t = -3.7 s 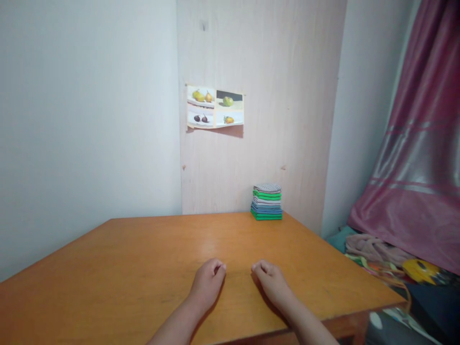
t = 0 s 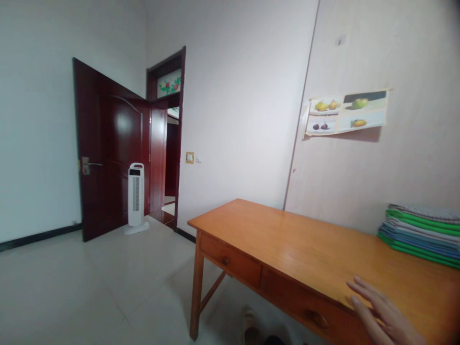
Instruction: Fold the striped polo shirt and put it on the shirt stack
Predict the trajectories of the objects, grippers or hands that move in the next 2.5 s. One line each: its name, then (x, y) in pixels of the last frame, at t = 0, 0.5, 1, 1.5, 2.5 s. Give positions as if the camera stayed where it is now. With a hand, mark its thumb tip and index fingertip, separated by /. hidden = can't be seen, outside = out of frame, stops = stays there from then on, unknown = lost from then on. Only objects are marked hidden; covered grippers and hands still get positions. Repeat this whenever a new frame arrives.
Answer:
black smartphone: hidden hidden hidden (328, 296) (385, 304)
right hand: (354, 306)/(348, 286) (336, 305)/(330, 289) (318, 300)/(308, 291) (351, 301)/(325, 290) (419, 311)/(396, 314)

